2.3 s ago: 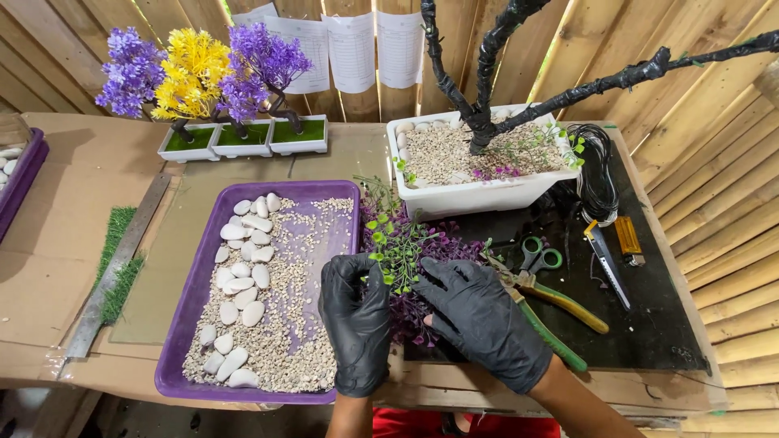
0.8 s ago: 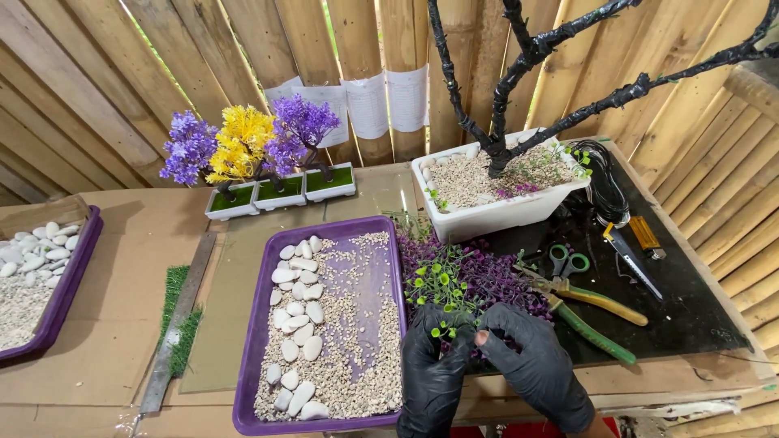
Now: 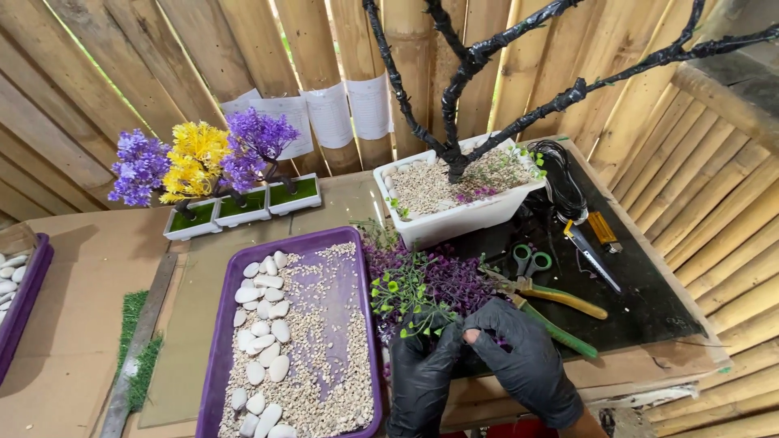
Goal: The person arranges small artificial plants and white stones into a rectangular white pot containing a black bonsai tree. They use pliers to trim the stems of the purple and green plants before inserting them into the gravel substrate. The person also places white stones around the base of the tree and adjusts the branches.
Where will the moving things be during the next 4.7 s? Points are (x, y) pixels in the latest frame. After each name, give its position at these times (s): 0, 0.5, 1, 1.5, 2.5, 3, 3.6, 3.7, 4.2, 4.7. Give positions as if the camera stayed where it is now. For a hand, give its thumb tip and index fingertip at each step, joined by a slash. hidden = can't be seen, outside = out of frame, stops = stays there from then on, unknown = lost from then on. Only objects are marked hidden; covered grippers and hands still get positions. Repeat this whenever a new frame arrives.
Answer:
green artificial leaf sprig: (424, 314) (460, 306) (464, 297) (468, 300) (459, 293) (460, 287) (455, 295) (453, 294) (467, 278) (445, 284)
left hand: (455, 321)/(456, 316) (489, 313)/(478, 297) (487, 306)/(475, 295) (497, 298)/(489, 287) (486, 290)/(473, 292) (478, 289)/(477, 287) (442, 279)/(443, 292) (441, 277)/(447, 288) (493, 297)/(479, 278) (482, 284)/(477, 274)
right hand: (468, 328)/(466, 331) (511, 323)/(506, 313) (519, 314)/(515, 324) (507, 309)/(510, 311) (505, 306)/(505, 298) (508, 304)/(519, 316) (493, 311)/(492, 307) (490, 315)/(490, 307) (511, 292)/(514, 298) (504, 282)/(501, 281)

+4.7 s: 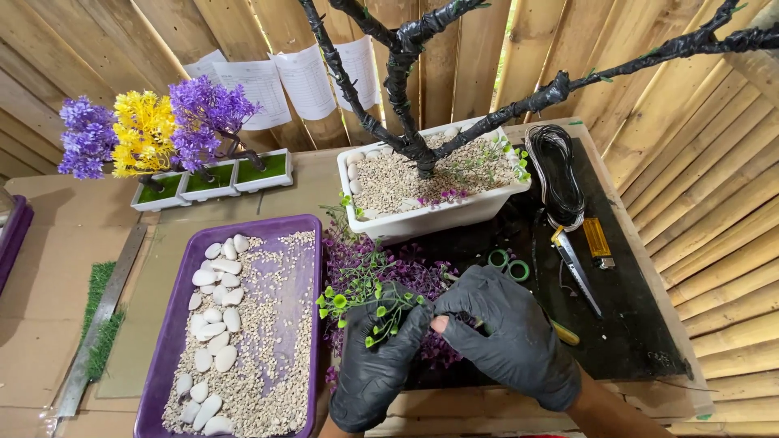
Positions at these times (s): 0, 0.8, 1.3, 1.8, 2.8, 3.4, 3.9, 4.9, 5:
green artificial leaf sprig: (377, 309) (340, 235) (353, 227) (358, 266) (352, 210) (337, 222) (367, 220) (379, 201) (379, 201)
left hand: (422, 311)/(419, 298) (391, 223)/(381, 226) (415, 332)/(400, 299) (386, 265)/(394, 242) (384, 170)/(381, 164) (373, 182)/(374, 182) (398, 183)/(393, 182) (411, 177)/(404, 162) (412, 177)/(404, 159)
right hand: (439, 317)/(439, 314) (426, 241)/(421, 219) (424, 227)/(428, 212) (397, 265)/(395, 245) (441, 213)/(442, 200) (436, 228)/(443, 204) (436, 230)/(448, 207) (436, 235)/(451, 205) (434, 237)/(450, 206)

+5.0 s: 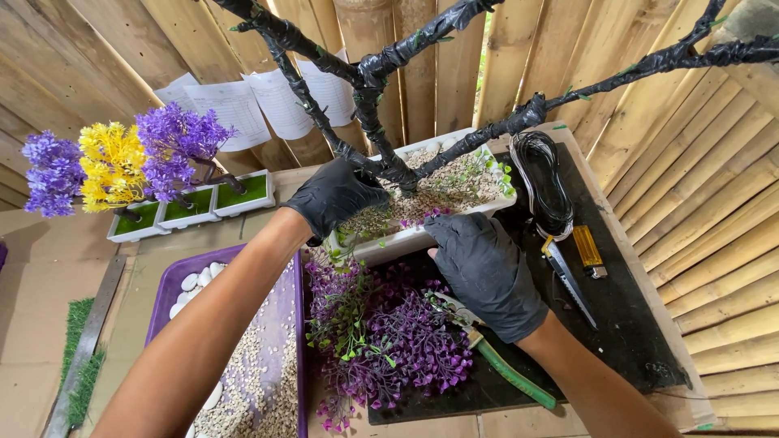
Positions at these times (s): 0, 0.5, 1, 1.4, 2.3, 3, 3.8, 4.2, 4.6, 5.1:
right hand: (421, 259)/(436, 226) (431, 260)/(442, 218) (424, 267)/(435, 225) (421, 267)/(435, 227) (444, 224)/(444, 200) (438, 213)/(421, 186) (437, 206)/(429, 177) (437, 206)/(427, 181) (435, 203)/(427, 178) (435, 197)/(425, 169)

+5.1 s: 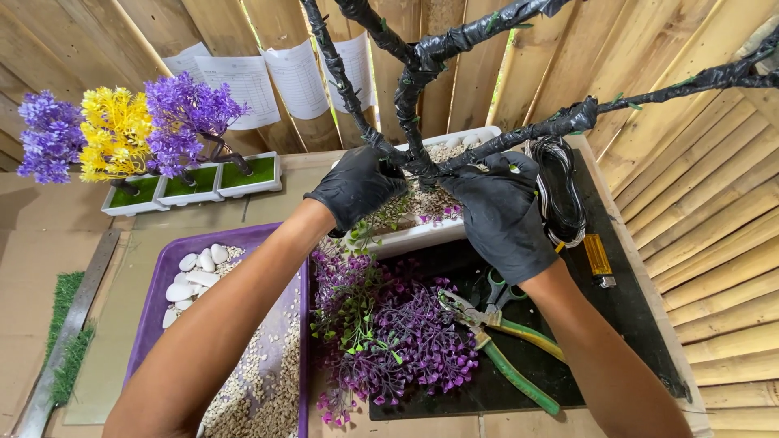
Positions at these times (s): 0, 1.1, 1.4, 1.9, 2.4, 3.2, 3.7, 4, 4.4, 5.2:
left hand: (413, 186)/(406, 166) (177, 387)/(183, 342) (230, 346)/(244, 315) (383, 169)/(386, 151) (417, 181)/(421, 160) (410, 181)/(422, 165) (415, 180)/(420, 160) (373, 165)/(385, 157) (255, 210)/(261, 189) (356, 339)/(347, 318)
right hand: (452, 192)/(444, 162) (473, 336)/(457, 307) (478, 304)/(467, 285) (463, 178)/(477, 154) (453, 187)/(460, 161) (443, 192)/(457, 146) (442, 186)/(440, 160) (480, 186)/(481, 144) (551, 221)/(546, 184) (390, 377)/(393, 350)

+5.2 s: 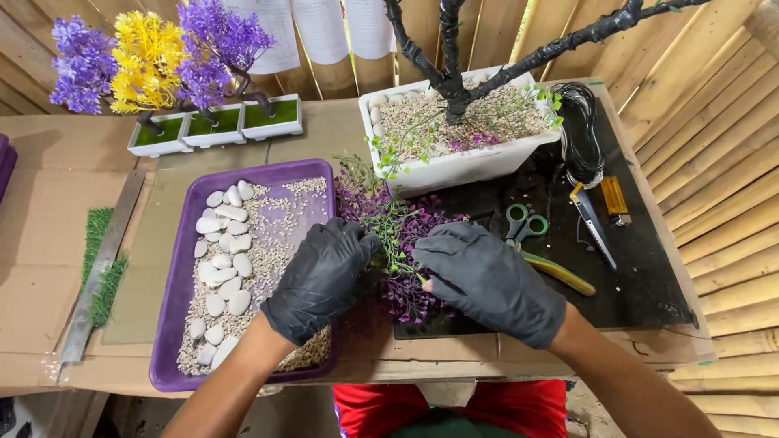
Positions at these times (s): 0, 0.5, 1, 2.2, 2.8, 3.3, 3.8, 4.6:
green artificial leaf sprig: (394, 243) (403, 252) (425, 256) (449, 256) (515, 198) (480, 198) (515, 218) (486, 121)
left hand: (382, 258)/(373, 241) (398, 251)/(385, 247) (410, 260)/(414, 241) (442, 261)/(442, 256) (481, 246)/(471, 218) (445, 218)/(449, 202) (460, 203)/(477, 185) (411, 111)/(408, 72)
right hand: (418, 283)/(420, 262) (424, 278)/(439, 268) (452, 260)/(460, 246) (469, 275)/(463, 236) (495, 224)/(503, 217) (524, 235)/(522, 182) (493, 217)/(483, 189) (474, 120)/(475, 112)

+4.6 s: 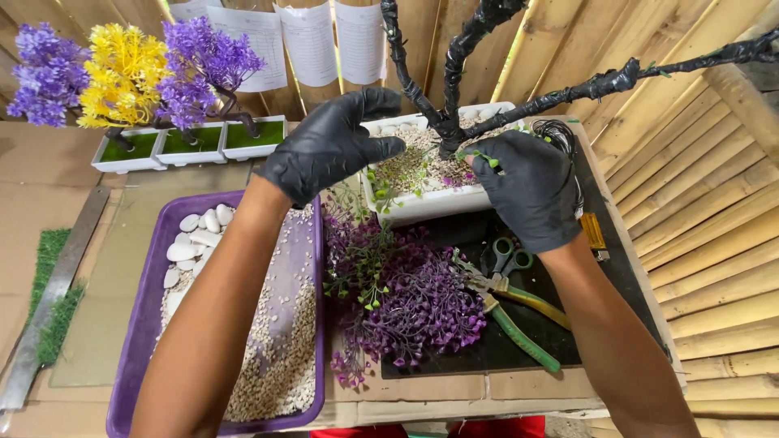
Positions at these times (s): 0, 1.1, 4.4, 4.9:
green artificial leaf sprig: (481, 157) (472, 157) (471, 172) (469, 175)
left hand: (412, 148)/(410, 109) (450, 144)/(451, 128) (459, 148)/(452, 136) (459, 149)/(451, 137)
right hand: (471, 157)/(473, 150) (462, 155)/(470, 134) (477, 166)/(456, 146) (471, 164)/(462, 163)

